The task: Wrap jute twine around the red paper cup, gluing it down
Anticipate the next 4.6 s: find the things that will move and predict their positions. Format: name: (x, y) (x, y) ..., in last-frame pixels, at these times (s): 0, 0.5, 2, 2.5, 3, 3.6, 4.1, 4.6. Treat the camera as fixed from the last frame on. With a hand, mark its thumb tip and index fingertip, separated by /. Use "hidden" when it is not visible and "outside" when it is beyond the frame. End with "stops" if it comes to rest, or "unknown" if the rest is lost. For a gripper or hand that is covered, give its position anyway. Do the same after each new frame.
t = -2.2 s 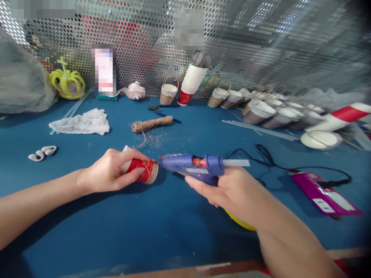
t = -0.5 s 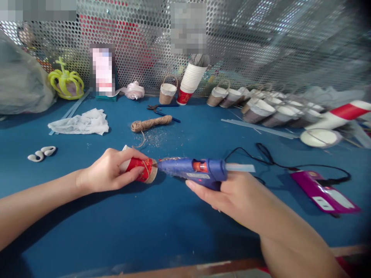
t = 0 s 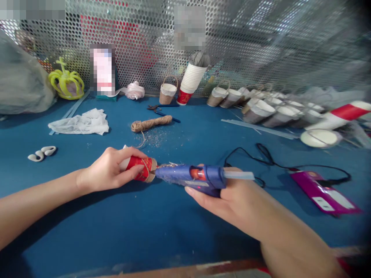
red paper cup: (139, 167) (140, 170) (140, 173) (139, 169) (141, 176) (140, 176) (139, 177) (138, 178)
blue hot glue gun: (194, 176) (191, 164) (193, 140) stops
jute twine strand: (141, 145) (141, 145) (145, 147) (161, 152) (160, 153) (157, 150) (153, 149) (149, 148)
left hand: (140, 166)/(146, 159) (139, 171)/(148, 163) (140, 185)/(148, 178) (141, 168)/(146, 153) (141, 176)/(146, 162) (140, 179)/(148, 171) (139, 183)/(146, 177) (137, 182)/(145, 177)
right hand: (190, 188)/(202, 199) (186, 176)/(200, 186) (141, 155)/(145, 160) (155, 136)/(158, 137) (152, 137)/(156, 139) (148, 142)/(153, 145) (143, 147)/(150, 149) (137, 153)/(146, 153)

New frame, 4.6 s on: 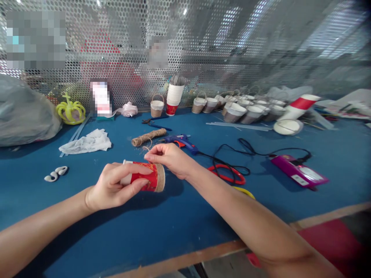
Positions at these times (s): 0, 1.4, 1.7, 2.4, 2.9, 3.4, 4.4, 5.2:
red paper cup: (144, 176) (135, 161) (135, 161) (135, 161) (135, 162) (135, 162) (135, 163) (133, 159)
jute twine strand: (149, 154) (150, 152) (150, 151) (150, 152) (150, 152) (149, 152) (150, 152) (149, 147)
left hand: (144, 179)/(149, 174) (137, 155)/(138, 152) (136, 155)/(139, 152) (136, 154)/(138, 152) (137, 155)/(139, 152) (137, 156)/(140, 154) (137, 155)/(139, 152) (135, 140)/(136, 139)
right hand: (141, 158)/(147, 159) (146, 160)/(153, 159) (146, 160)/(154, 160) (146, 161)/(153, 160) (147, 160)/(154, 160) stops

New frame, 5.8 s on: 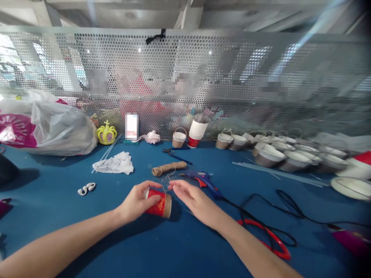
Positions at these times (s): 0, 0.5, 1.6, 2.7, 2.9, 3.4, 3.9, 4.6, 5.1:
blue hot glue gun: (202, 179) (202, 179) (200, 178) (199, 209) (200, 211) (199, 214) (198, 212) (197, 207) (200, 209)
jute twine strand: (168, 186) (157, 183) (164, 184) stops
left hand: (165, 196)/(161, 188) (160, 202)/(164, 196) (155, 201)/(158, 193) (154, 206)/(160, 196) (154, 206)/(160, 196) (155, 205)/(159, 195) (155, 205)/(159, 195) (157, 211)/(162, 201) (157, 211)/(162, 202)
right hand: (172, 185)/(167, 186) (156, 175)/(149, 184) (196, 189)/(198, 189) (196, 222)/(196, 233) (197, 226)/(192, 228) (196, 225)/(198, 234) (198, 222)/(197, 230) (202, 215)/(194, 221) (204, 219)/(195, 223)

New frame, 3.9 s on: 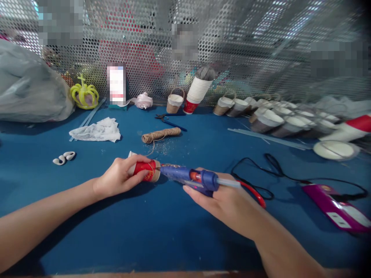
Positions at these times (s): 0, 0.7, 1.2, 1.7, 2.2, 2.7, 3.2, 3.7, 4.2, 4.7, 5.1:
blue hot glue gun: (192, 177) (191, 171) (194, 173) (192, 172) (191, 170) (193, 173) (193, 180) (193, 180) (190, 170) (189, 170) (194, 174)
left hand: (144, 171)/(149, 161) (146, 177)/(151, 167) (146, 178)/(152, 168) (147, 180)/(152, 171) (147, 181)/(152, 172) (146, 176)/(152, 167) (145, 172)/(150, 163) (145, 174)/(150, 164) (148, 182)/(151, 173) (149, 183)/(152, 174) (147, 177)/(152, 168)
right hand: (191, 186)/(189, 193) (198, 181)/(186, 185) (198, 183)/(186, 187) (200, 181)/(184, 184) (194, 180)/(184, 186) (204, 182)/(185, 184) (192, 190)/(184, 192) (193, 189)/(189, 194) (200, 179)/(183, 185) (184, 178)/(187, 187) (210, 186)/(187, 187)

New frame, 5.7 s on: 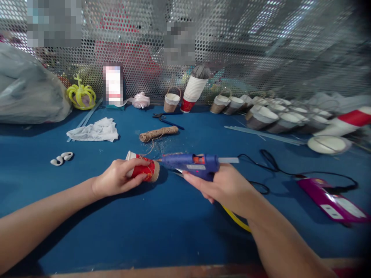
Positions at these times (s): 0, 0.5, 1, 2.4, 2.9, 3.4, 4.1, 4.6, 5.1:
red paper cup: (143, 168) (142, 171) (144, 173) (145, 180) (145, 180) (145, 182) (143, 168) (142, 168) (146, 174)
blue hot glue gun: (193, 164) (194, 139) (198, 145) stops
jute twine strand: (152, 148) (152, 148) (153, 154) (160, 160) (157, 162) (156, 162) (153, 154) (155, 153) (155, 149)
left hand: (144, 174)/(148, 164) (145, 179)/(149, 170) (146, 185)/(152, 176) (144, 183)/(149, 171) (146, 188)/(150, 180) (150, 193)/(151, 187) (145, 181)/(149, 173) (146, 170)/(149, 155) (145, 180)/(155, 167)
right hand: (185, 175)/(191, 185) (190, 141)/(199, 150) (157, 152)/(160, 166) (152, 155)/(157, 156) (151, 159)/(156, 163) (149, 162)/(155, 166) (157, 166)/(152, 156) (155, 180)/(151, 155) (164, 167)/(145, 165)

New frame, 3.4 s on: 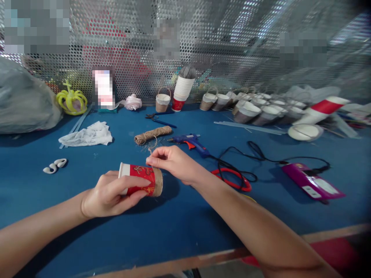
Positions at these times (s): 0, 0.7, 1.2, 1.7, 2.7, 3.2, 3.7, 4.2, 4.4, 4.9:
red paper cup: (141, 180) (139, 167) (138, 168) (142, 173) (140, 170) stops
blue hot glue gun: (190, 141) (190, 141) (190, 141) (190, 141) (189, 131) (185, 160) (186, 167) (186, 169) stops
jute twine strand: (151, 161) (147, 153) (149, 152) (149, 149) stops
left hand: (146, 190)/(147, 184) (141, 180)/(144, 172) (142, 169)/(143, 155) (142, 179)/(150, 166) (139, 172)/(144, 165) (139, 169)/(142, 163) stops
right hand: (144, 161)/(150, 165) (152, 165)/(147, 155) (151, 178)/(145, 155) (157, 164)/(140, 164) (192, 144)/(193, 137) (178, 172)/(188, 180) (182, 175)/(199, 186) (184, 176)/(194, 184) (183, 180)/(196, 186) (182, 180)/(193, 185)

